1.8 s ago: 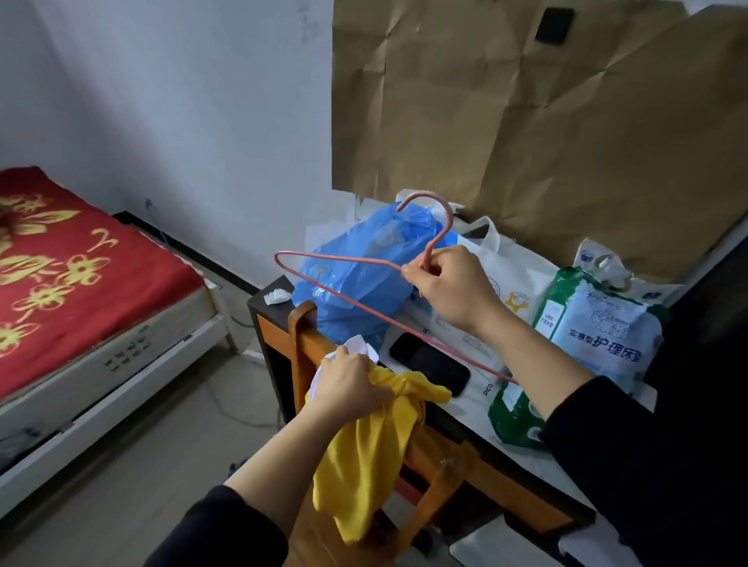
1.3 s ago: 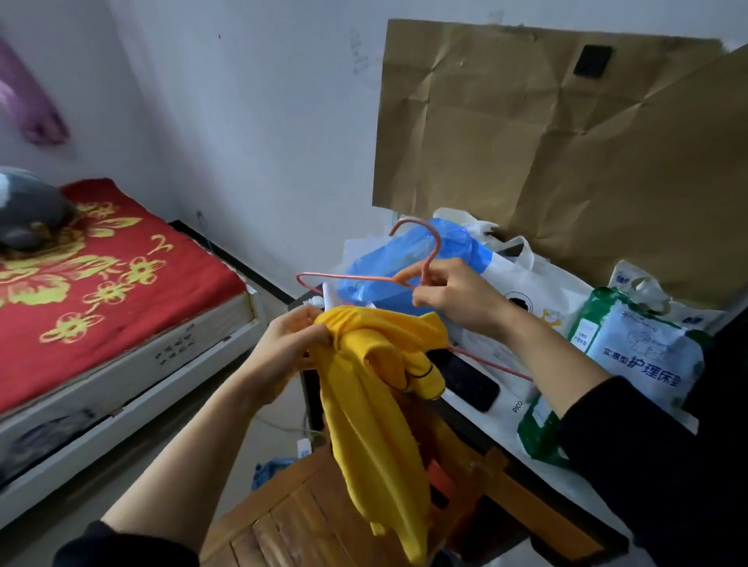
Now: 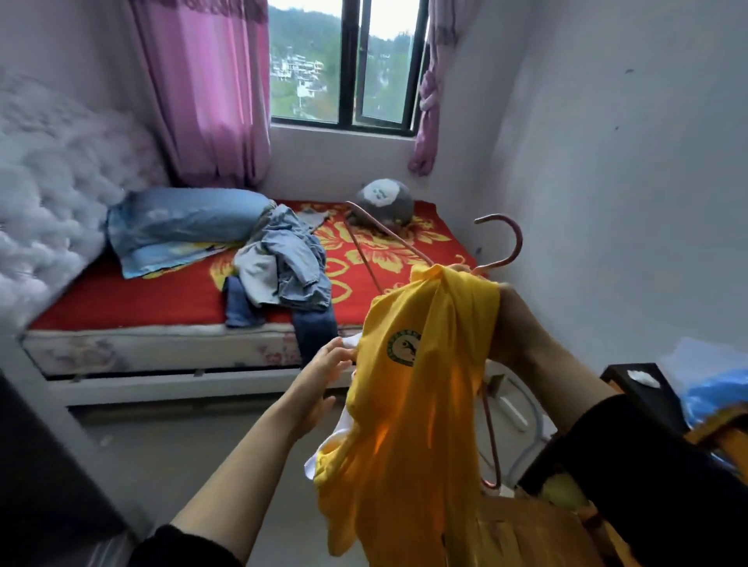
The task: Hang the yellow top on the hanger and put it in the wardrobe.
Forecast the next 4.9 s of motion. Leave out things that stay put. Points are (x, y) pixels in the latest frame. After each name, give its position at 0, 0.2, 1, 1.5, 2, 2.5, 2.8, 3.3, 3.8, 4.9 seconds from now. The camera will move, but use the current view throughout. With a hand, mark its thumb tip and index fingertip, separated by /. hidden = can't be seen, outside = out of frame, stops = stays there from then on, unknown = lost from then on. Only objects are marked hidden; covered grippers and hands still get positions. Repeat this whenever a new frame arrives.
pink wire hanger: (430, 262) (411, 260) (428, 371) (372, 269) (481, 343) (472, 263) (462, 244) (364, 264) (340, 272) (345, 282)
yellow polo top with white collar: (409, 409) (400, 407) (361, 407) (384, 398) (384, 397) (342, 417) (324, 415) (311, 420) (307, 402) (336, 406)
left hand: (364, 352)/(368, 348) (343, 339)/(351, 348) (384, 290)/(390, 290) (357, 359)/(340, 367) (361, 284)/(359, 292) (342, 282)/(343, 294) (348, 283)/(352, 292) (311, 261)/(317, 269) (225, 245)/(225, 254) (293, 292)/(261, 265)
right hand: (454, 288)/(444, 281) (439, 296)/(421, 282) (379, 312)/(382, 325) (403, 285)/(402, 291) (457, 324)/(450, 324) (481, 235)/(462, 252) (490, 217)/(490, 241) (382, 267)/(384, 274) (369, 271)/(375, 294) (342, 271)/(343, 288)

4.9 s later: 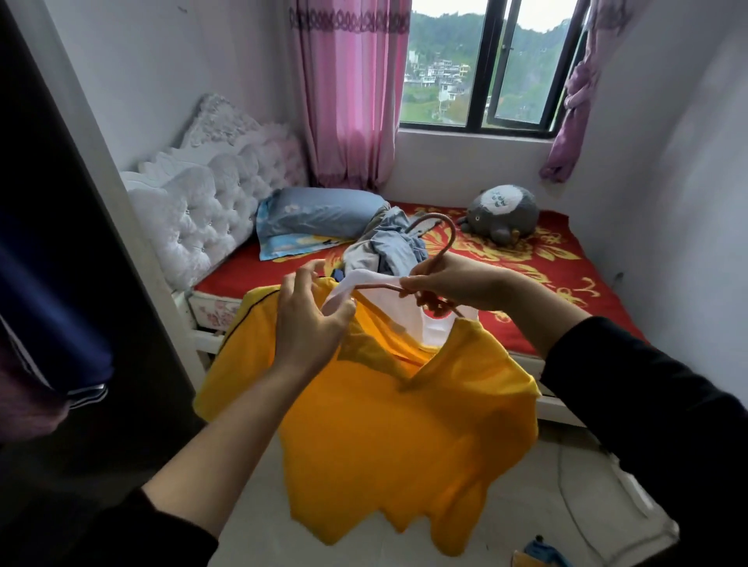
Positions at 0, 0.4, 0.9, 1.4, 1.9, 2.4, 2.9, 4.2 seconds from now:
pink wire hanger: (403, 292) (401, 271) (400, 243) (332, 217) (185, 163) (16, 91) outside outside
yellow polo top with white collar: (386, 415) (409, 407) (416, 386) (391, 343) (264, 288) (140, 205) (27, 148) outside
left hand: (347, 294)/(324, 264) (425, 376)/(425, 340) (407, 363)/(407, 367) (265, 304)/(248, 290) (96, 246)/(100, 234) outside outside outside
right hand: (400, 281)/(401, 298) (393, 252)/(392, 268) (392, 230)/(395, 237) (329, 208)/(336, 217) (187, 158)/(198, 168) outside/(6, 77) outside outside

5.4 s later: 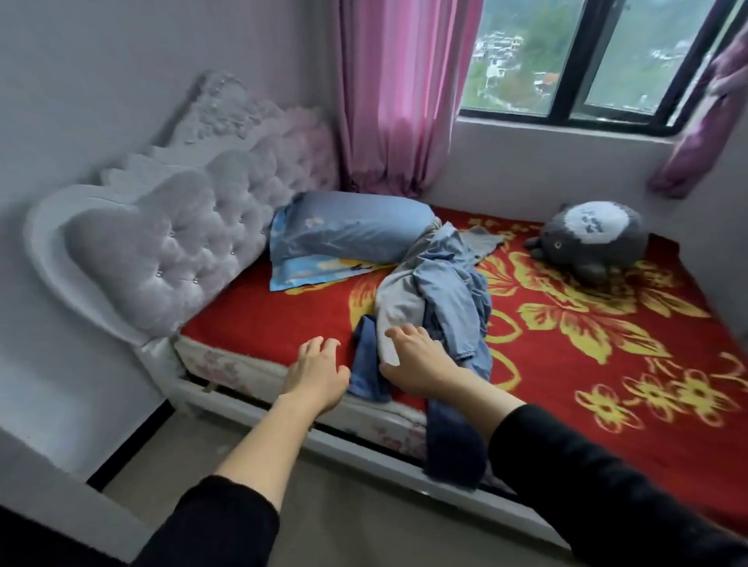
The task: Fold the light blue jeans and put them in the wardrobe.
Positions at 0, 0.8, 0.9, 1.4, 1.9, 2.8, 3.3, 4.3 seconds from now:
light blue ripped jeans: (453, 292) (453, 292) (453, 292) (447, 291) (469, 298) (474, 342) (486, 341) (590, 260)
left hand: (342, 360)/(336, 339) (425, 301)/(422, 300) (428, 298)/(429, 302) (437, 297)/(435, 299) (454, 307)/(464, 307) (437, 315)/(437, 316) (464, 311)/(448, 317) (571, 188)/(585, 183)
right hand: (383, 362)/(391, 337) (457, 303)/(466, 298) (455, 303)/(465, 298) (463, 293)/(468, 292) (477, 296)/(474, 294) (477, 305)/(476, 297) (493, 316)/(492, 310) (708, 212)/(698, 208)

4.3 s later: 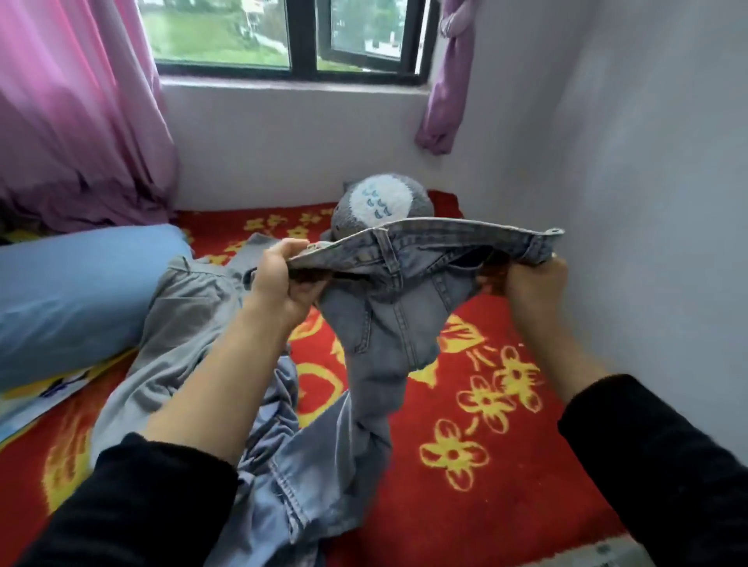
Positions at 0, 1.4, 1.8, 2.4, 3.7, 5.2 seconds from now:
light blue ripped jeans: (380, 339) (473, 310) (474, 413) (450, 442) (419, 393) (453, 425)
left hand: (307, 246)/(323, 244) (424, 306)/(433, 302) (433, 510)/(428, 524) (438, 546)/(431, 542) (355, 345)/(353, 345) (494, 509)/(499, 510)
right hand: (504, 255)/(493, 255) (580, 285)/(576, 292) (575, 475)/(577, 457) (527, 488)/(524, 494) (405, 326)/(412, 326) (495, 374)/(493, 372)

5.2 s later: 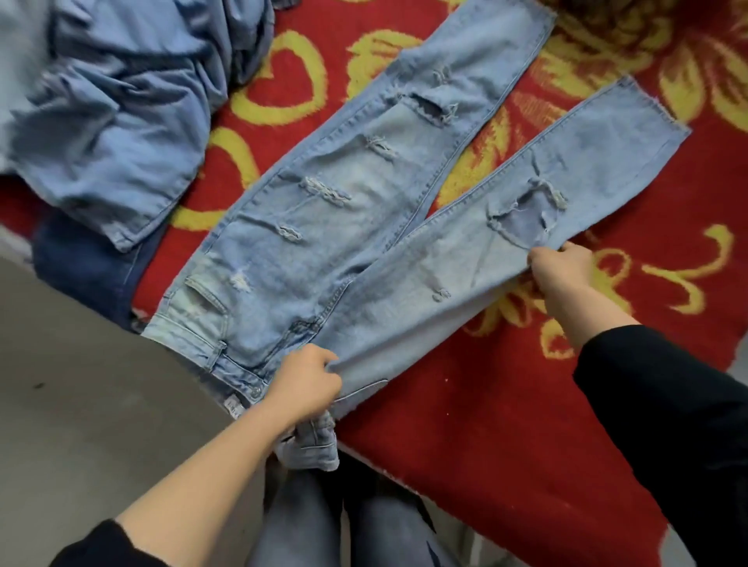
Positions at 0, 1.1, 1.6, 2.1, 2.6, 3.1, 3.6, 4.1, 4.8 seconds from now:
light blue ripped jeans: (380, 257) (366, 192) (407, 137) (398, 141) (359, 177) (343, 185) (323, 234) (330, 337) (371, 222)
left hand: (325, 381)/(327, 388) (339, 174)/(333, 130) (366, 162)/(349, 102) (369, 152)/(351, 104) (324, 194)/(325, 138) (225, 286)/(223, 232) (210, 346)/(219, 290) (244, 447)/(254, 440) (365, 122)/(366, 120)
right hand: (534, 261)/(536, 256) (472, 141)/(469, 161) outside (431, 65)/(450, 41) (353, 210)/(361, 174) (276, 331)/(304, 298) (291, 384)/(292, 384) (333, 467)/(352, 472) (439, 181)/(442, 186)

